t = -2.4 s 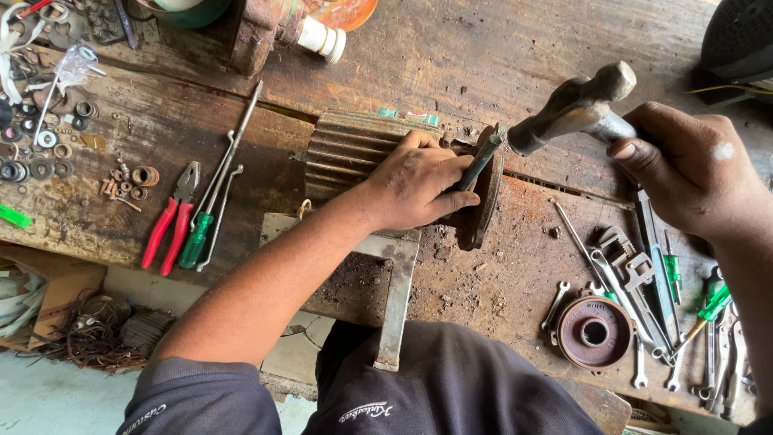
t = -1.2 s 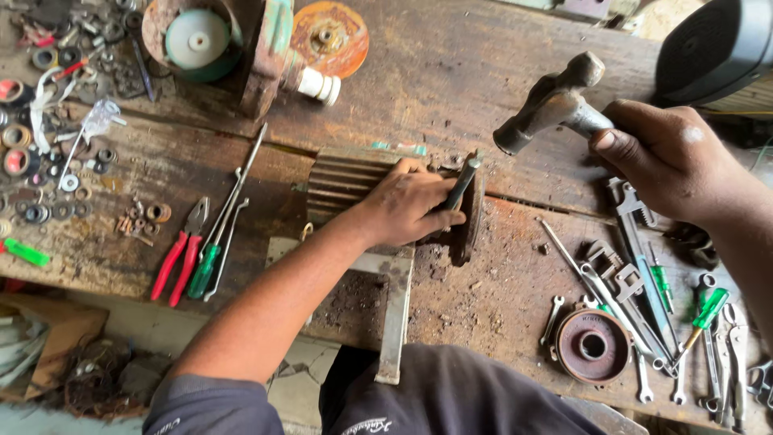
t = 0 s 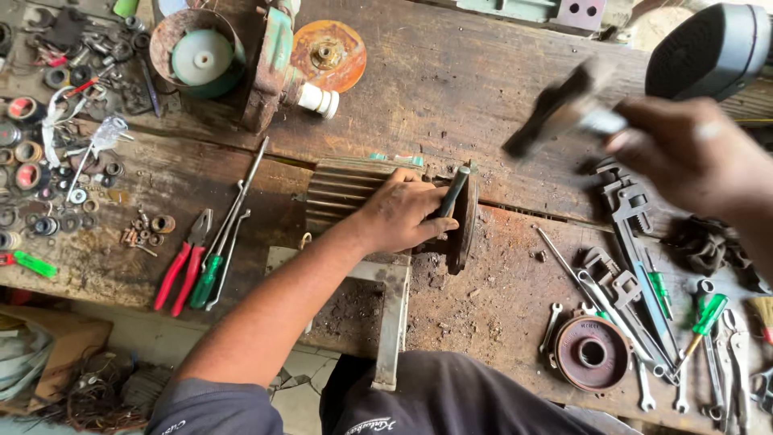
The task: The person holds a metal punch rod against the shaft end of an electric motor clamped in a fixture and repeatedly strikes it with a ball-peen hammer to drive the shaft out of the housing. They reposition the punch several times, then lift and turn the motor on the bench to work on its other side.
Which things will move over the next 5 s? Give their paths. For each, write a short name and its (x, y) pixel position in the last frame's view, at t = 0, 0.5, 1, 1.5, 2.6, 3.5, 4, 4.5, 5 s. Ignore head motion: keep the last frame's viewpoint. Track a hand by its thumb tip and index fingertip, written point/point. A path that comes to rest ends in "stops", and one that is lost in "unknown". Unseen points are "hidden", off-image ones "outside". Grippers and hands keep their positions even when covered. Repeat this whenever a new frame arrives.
ball-peen hammer: (580, 111) (523, 174) (598, 172) (587, 184) (687, 66) (540, 147) (540, 158) (566, 117) (607, 97)
metal punch rod: (452, 196) (459, 214) (452, 195) (455, 198) (454, 197) (456, 191) (458, 196) (463, 200) (457, 208)
left hand: (456, 227)/(459, 201) (454, 232)/(442, 215) (455, 230)/(455, 204) (456, 234)/(454, 210) (455, 229)/(456, 204) (460, 226)/(461, 203) (460, 228)/(463, 203) (460, 234)/(463, 206) (458, 231)/(455, 210)
right hand: (617, 157)/(615, 147) (561, 165)/(561, 152) (616, 199)/(606, 177) (602, 213)/(595, 190) (685, 123)/(662, 136) (562, 179)/(572, 177) (561, 191)/(568, 182) (579, 155)/(578, 168) (617, 132)/(601, 137)

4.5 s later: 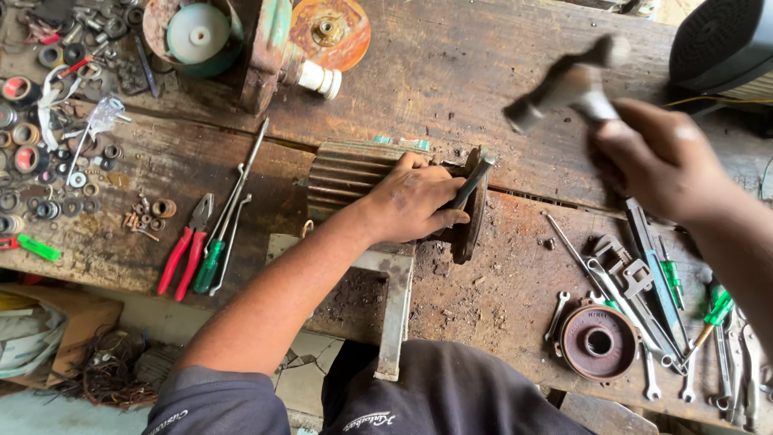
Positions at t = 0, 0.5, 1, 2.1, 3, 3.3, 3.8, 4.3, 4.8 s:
ball-peen hammer: (583, 94) (630, 72) (603, 119) (563, 147) (530, 132) (707, 23) outside (593, 234) (582, 266)
metal punch rod: (471, 184) (464, 192) (462, 179) (464, 180) (467, 195) (466, 185) (464, 190) (457, 195) (447, 183)
left hand: (466, 219)/(470, 190) (465, 216)/(462, 194) (463, 214)/(461, 192) (464, 218)/(467, 195) (462, 221)/(468, 195) (463, 222)/(473, 190) (465, 219)/(468, 193) (459, 228)/(445, 212) (453, 217)/(440, 205)
right hand: (597, 136)/(595, 150) (640, 110)/(621, 116) (625, 146)/(622, 160) (587, 176)/(583, 163) (564, 164)/(571, 159) (739, 64)/(711, 85) (765, 30)/(720, 54) (601, 256)/(585, 264) (587, 280)/(568, 294)

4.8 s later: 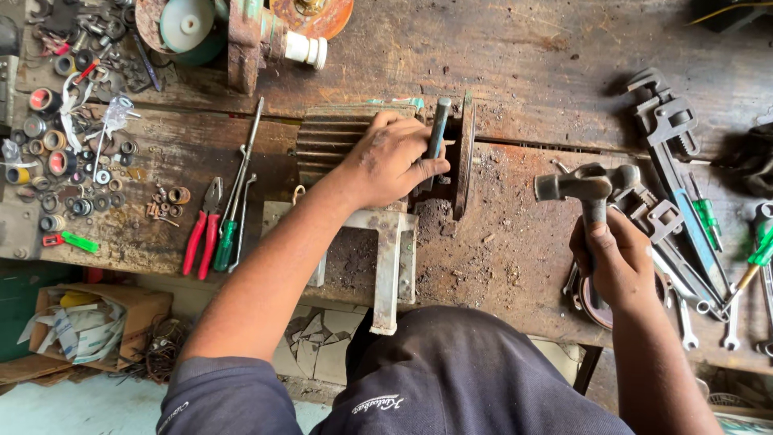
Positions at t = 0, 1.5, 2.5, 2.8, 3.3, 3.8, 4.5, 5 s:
ball-peen hammer: (593, 208) (567, 29) (526, 56) (531, 60) (533, 72) (534, 77) (533, 73) (577, 6)
metal punch rod: (436, 134) (450, 136) (453, 136) (449, 135) (454, 137) (452, 138) (453, 139) (458, 143)
left hand: (445, 169)/(433, 159) (453, 170)/(455, 144) (455, 173)/(452, 153) (454, 174)/(440, 163) (455, 175)/(453, 153) (455, 174)/(443, 162) (456, 175)/(457, 150) (458, 181)/(459, 154)
right hand: (598, 222)/(582, 240) (599, 67)/(594, 67) (561, 84)/(568, 89) (566, 93)/(572, 88) (569, 104)/(570, 98) (570, 112)/(572, 101) (572, 101)/(577, 91) (626, 27)/(624, 19)

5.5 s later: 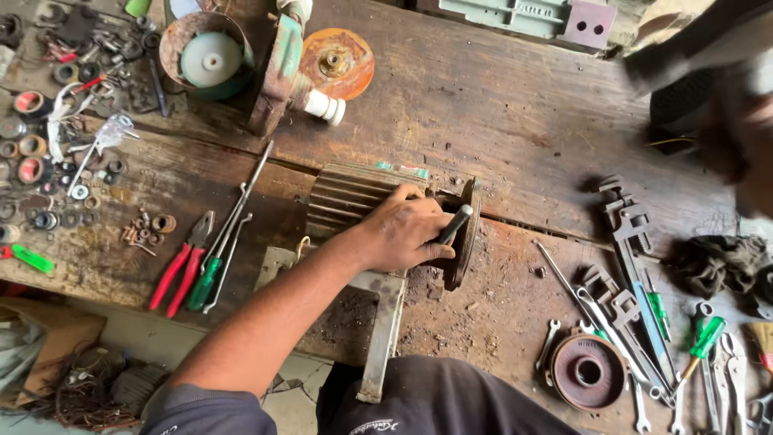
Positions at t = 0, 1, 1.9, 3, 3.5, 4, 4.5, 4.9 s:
ball-peen hammer: (719, 54) (568, 181) (571, 187) (679, 175) (583, 211) (530, 182) (575, 176) (531, 168)
metal punch rod: (452, 228) (458, 218) (457, 215) (452, 216) (455, 210) (452, 214) (455, 210) (460, 211)
left hand: (455, 253)/(456, 228) (455, 252)/(455, 227) (453, 251)/(458, 225) (453, 252)/(446, 234) (456, 248)/(455, 224) (457, 254)/(444, 235) (454, 249)/(446, 232) (456, 257)/(441, 242)
right hand: (691, 142)/(671, 104) (592, 218)/(579, 198) (600, 217)/(597, 209) (685, 213)/(654, 211) (596, 247)/(590, 250) (547, 210)/(549, 195) (612, 223)/(604, 218) (554, 201)/(555, 182)

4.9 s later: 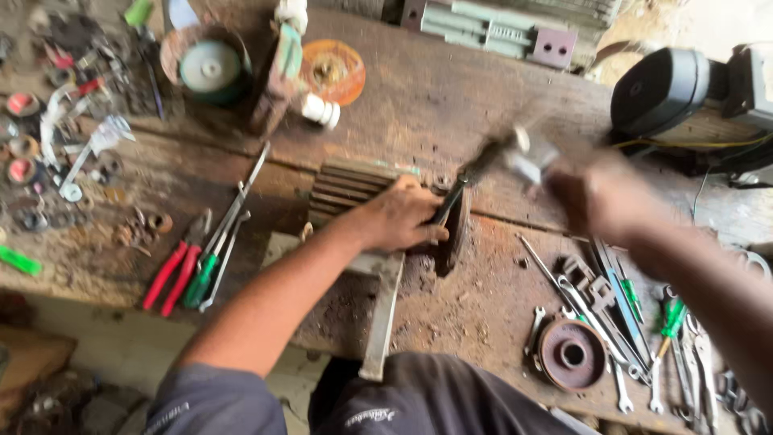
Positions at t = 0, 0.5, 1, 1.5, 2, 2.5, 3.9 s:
ball-peen hammer: (513, 157) (601, 188) (581, 240) (576, 248) (547, 194) (673, 122) (590, 190)
metal punch rod: (449, 203) (444, 197) (451, 202) (460, 219) (455, 217) (461, 215) (467, 219)
left hand: (447, 246)/(432, 233) (445, 232)/(443, 212) (453, 239)/(440, 227) (454, 243)/(448, 229) (455, 245)/(457, 225) (453, 246)/(452, 228) (455, 248)/(460, 229)
right hand: (535, 184)/(535, 170) (615, 222)/(599, 219) (586, 266)/(573, 261) (577, 277)/(566, 270) (590, 216)/(586, 213) (605, 171)/(613, 178) (616, 227)/(614, 213)

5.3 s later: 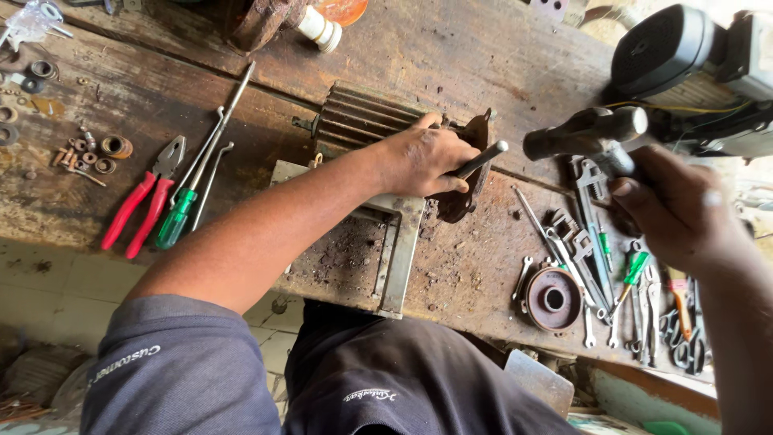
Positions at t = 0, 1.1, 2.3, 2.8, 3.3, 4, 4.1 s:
ball-peen hammer: (604, 145) (745, 105) hidden hidden (693, 229) (509, 263) (511, 264)
metal punch rod: (478, 162) (483, 167) (485, 177) (487, 165) (482, 166) (431, 139) (435, 142)
left hand: (464, 191)/(468, 176) (464, 196)/(463, 182) (463, 195)/(463, 182) (468, 187)/(465, 178) (476, 185)/(462, 170) (440, 163)/(425, 153) (445, 168)/(432, 158)
right hand: (629, 184)/(630, 190) (651, 189)/(642, 188) (581, 214)/(595, 208) (677, 236)/(682, 223) (678, 257)/(657, 263) (507, 279)/(501, 283) (509, 281)/(503, 285)

